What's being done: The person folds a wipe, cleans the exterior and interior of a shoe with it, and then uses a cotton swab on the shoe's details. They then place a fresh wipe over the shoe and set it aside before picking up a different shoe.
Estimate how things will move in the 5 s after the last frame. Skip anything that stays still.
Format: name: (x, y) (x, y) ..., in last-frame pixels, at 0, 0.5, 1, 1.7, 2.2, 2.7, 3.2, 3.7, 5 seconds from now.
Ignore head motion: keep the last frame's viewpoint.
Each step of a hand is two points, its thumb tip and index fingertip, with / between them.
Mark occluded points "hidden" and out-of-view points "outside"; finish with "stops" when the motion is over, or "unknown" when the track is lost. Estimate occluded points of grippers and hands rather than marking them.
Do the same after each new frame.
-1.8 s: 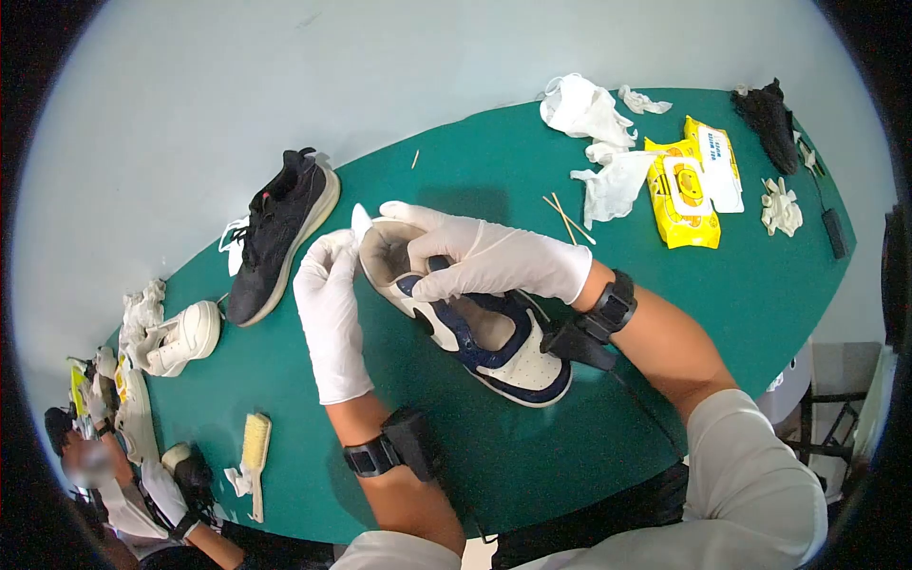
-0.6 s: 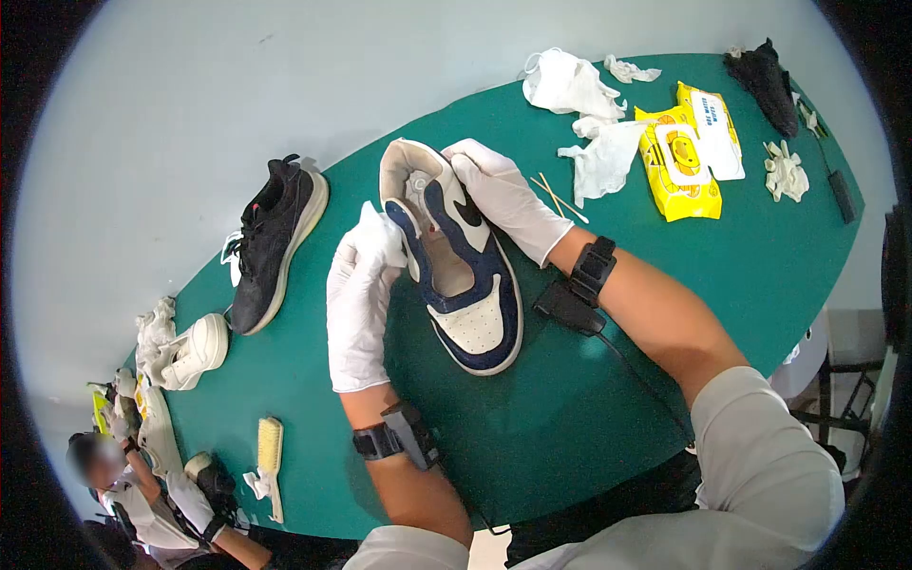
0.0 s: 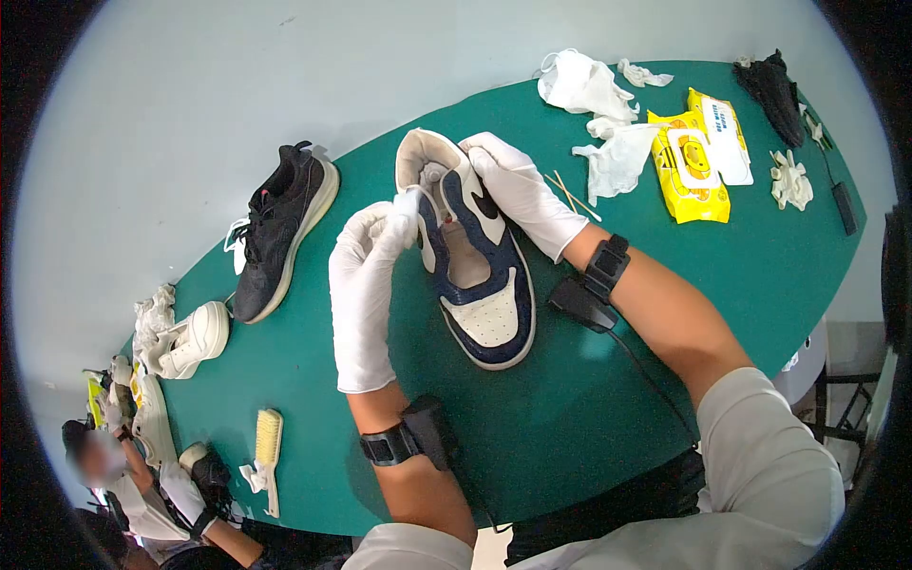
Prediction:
white wet wipe: (405, 215) (356, 201) (403, 208) (394, 212) (392, 205) (418, 197) (441, 271) (408, 196) (456, 238)
left hand: (401, 220)/(400, 211) (354, 210)/(327, 177) (399, 220)/(386, 198) (396, 207)/(372, 181) (399, 206)/(376, 189) (423, 219)/(416, 199) (435, 275)/(438, 281) (408, 211)/(401, 191) (440, 257)/(444, 250)

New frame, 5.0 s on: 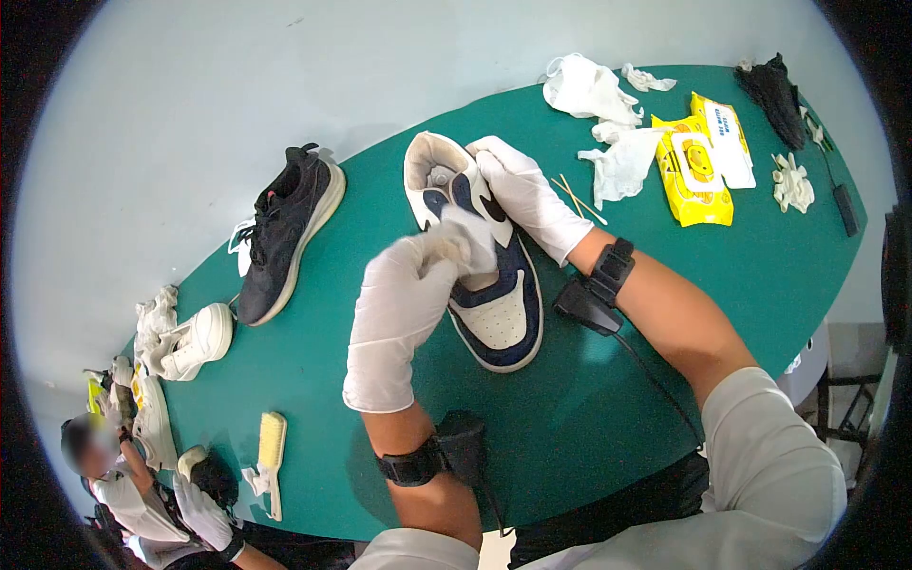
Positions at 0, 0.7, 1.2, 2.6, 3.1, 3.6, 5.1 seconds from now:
navy and white sneaker: (484, 274) (477, 262) (488, 295) (476, 242) (475, 228) (508, 342) (508, 342)
white wet wipe: (465, 241) (459, 189) (486, 244) (484, 272) (482, 267) (403, 225) (422, 278)
left hand: (448, 259)/(453, 253) (421, 204)/(424, 188) (463, 264)/(469, 259) (462, 265)/(439, 258) (456, 262)/(440, 257) (361, 212)/(360, 186) (352, 230)/(344, 201)
right hand: (482, 155)/(466, 156) (479, 155)/(465, 157) (481, 155)/(465, 156) (482, 154)/(469, 155) (483, 157)/(468, 156) (488, 140)/(475, 144) (434, 235)/(425, 238)

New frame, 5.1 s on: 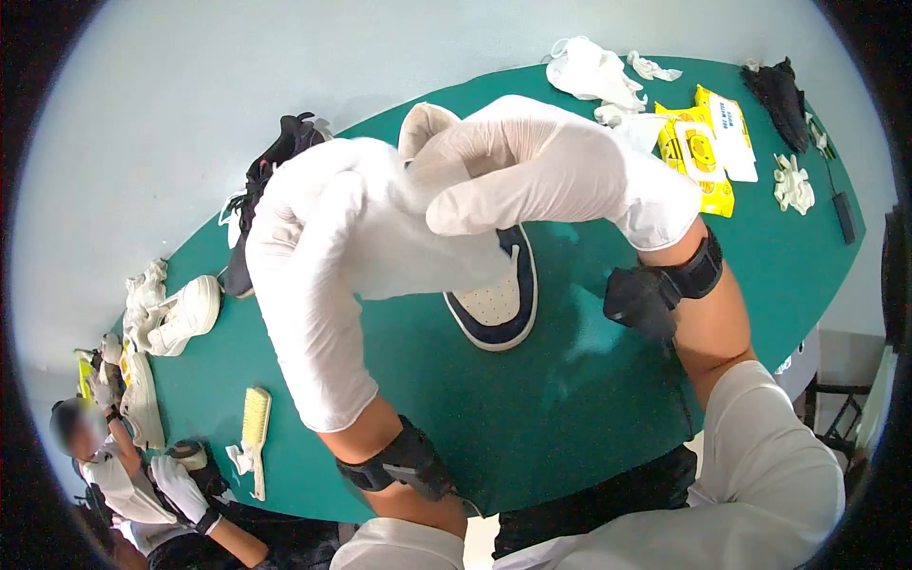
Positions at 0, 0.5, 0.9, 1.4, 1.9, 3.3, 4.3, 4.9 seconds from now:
white wet wipe: (413, 242) (460, 290) (467, 224) (516, 143) (483, 147) (428, 160) (443, 139) (525, 131)
left hand: (342, 189)/(336, 160) (432, 214)/(428, 178) (438, 205)/(429, 173) (315, 187)/(451, 113) (343, 139)/(396, 108) (294, 162)/(307, 131) (330, 155)/(332, 136) (452, 135)/(505, 165)
right hand: (428, 196)/(419, 201) (379, 183)/(396, 186) (431, 124)/(432, 116) outside outside (493, 35)/(494, 74) (517, 11)/(508, 30) outside

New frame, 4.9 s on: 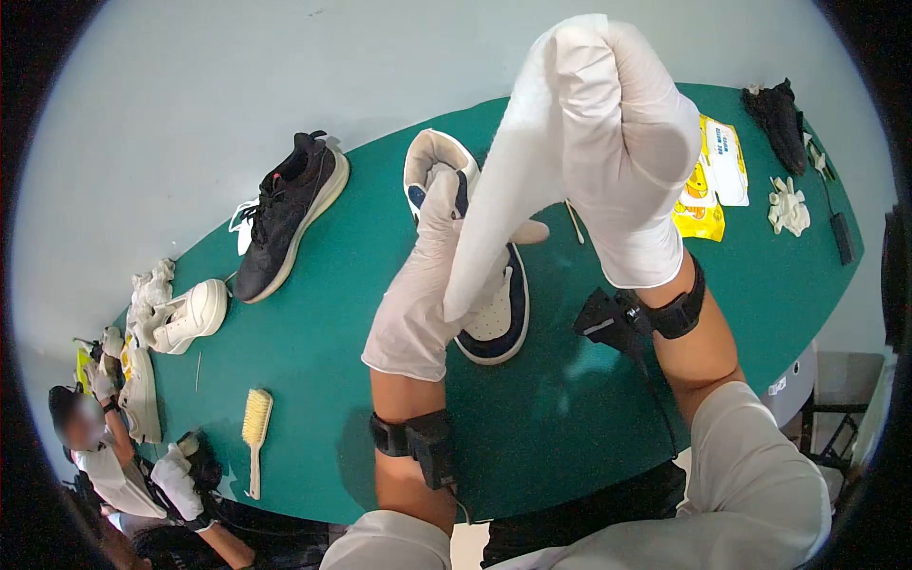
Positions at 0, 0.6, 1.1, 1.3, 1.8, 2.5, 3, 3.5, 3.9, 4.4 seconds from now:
white wet wipe: (510, 171) (498, 166) (442, 165) (412, 168) (408, 185) (442, 207) (458, 211) stops
left hand: (453, 165)/(501, 194) (397, 174)/(443, 150) (323, 173)/(351, 157) (310, 186)/(338, 167) (291, 191)/(331, 178) (357, 200)/(377, 216) (402, 206)/(407, 218) (398, 206)/(405, 216) (381, 205)/(385, 212) (397, 205)/(406, 214)
right hand: (564, 41)/(552, 47) (573, 27)/(559, 33) (518, 48)/(510, 63) (501, 66)/(500, 81) (491, 89)/(495, 112) (501, 133)/(517, 141) (504, 173)/(517, 176) (512, 169)/(525, 175) (503, 159)/(516, 165) (496, 175)/(499, 183)

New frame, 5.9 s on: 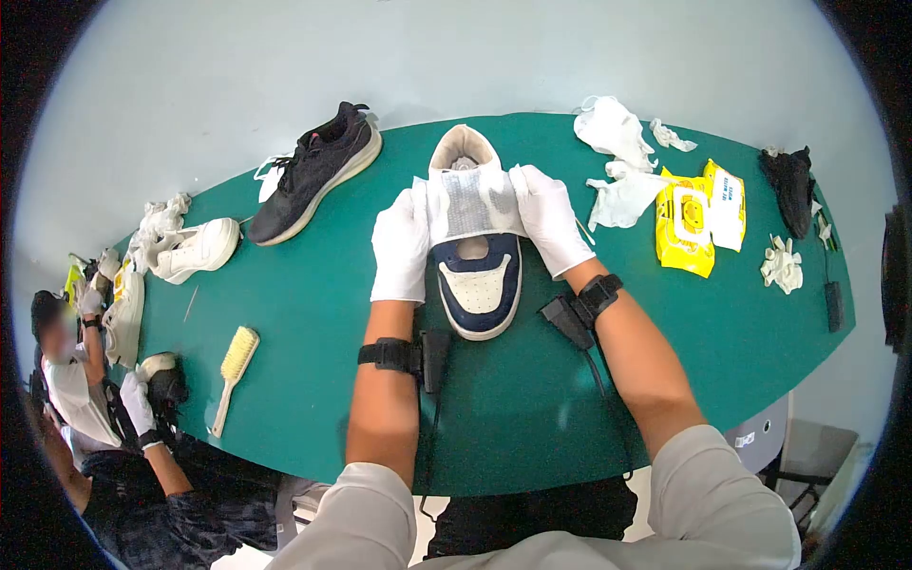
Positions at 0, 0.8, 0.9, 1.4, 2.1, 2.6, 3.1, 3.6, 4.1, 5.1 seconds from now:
white wet wipe: (470, 202) (470, 203) (470, 203) (470, 203) (470, 203) (471, 203) (467, 202) (462, 176) (469, 201) (476, 261)
left hand: (421, 187)/(424, 201) (430, 192)/(429, 197) (430, 192)/(428, 197) (426, 187)/(428, 202) (426, 188)/(428, 200) (427, 186)/(426, 200) (415, 179)/(420, 197) (380, 140)/(385, 165) (427, 185)/(421, 202) (423, 251)/(409, 262)
right hand: (516, 174)/(516, 180) (512, 180)/(511, 186) (512, 181)/(512, 186) (515, 181)/(516, 186) (513, 182)/(516, 188) (515, 182)/(518, 187) (519, 174)/(524, 180) (537, 135)/(545, 147) (514, 184)/(518, 185) (541, 254)/(542, 253)

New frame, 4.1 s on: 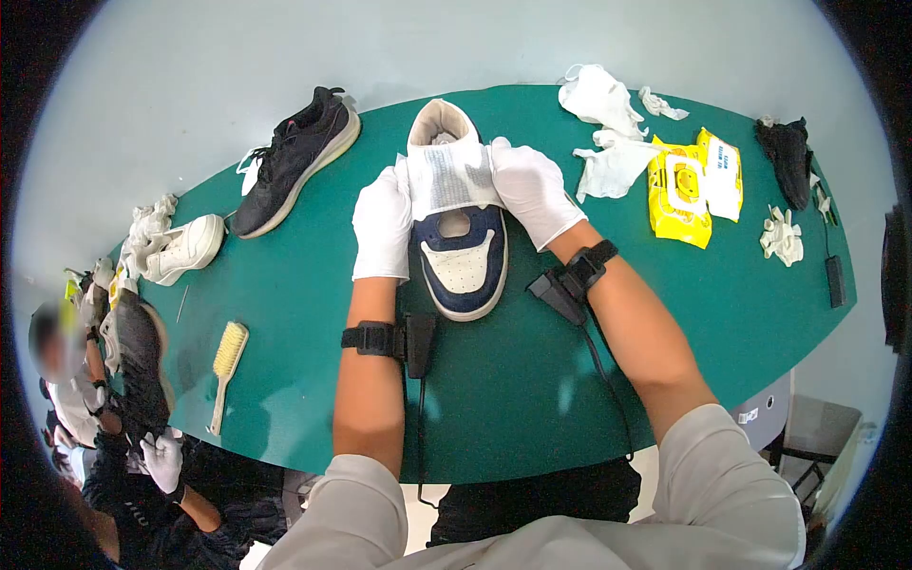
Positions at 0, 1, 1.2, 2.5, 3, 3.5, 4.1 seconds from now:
white wet wipe: (450, 177) (460, 238) (464, 266) (487, 305) (484, 320) stops
left hand: (405, 163)/(402, 182) (404, 231)/(392, 244) (411, 265)/(401, 276) (448, 292)/(446, 283) (425, 324)/(404, 288) (409, 325)/(398, 285) (408, 340)/(391, 286)
right hand: (496, 157)/(501, 158) (527, 228)/(529, 227) (529, 256)/(531, 254) (513, 296)/(506, 308) (518, 290)/(510, 294) (510, 291)/(506, 296) (507, 279)/(503, 283)

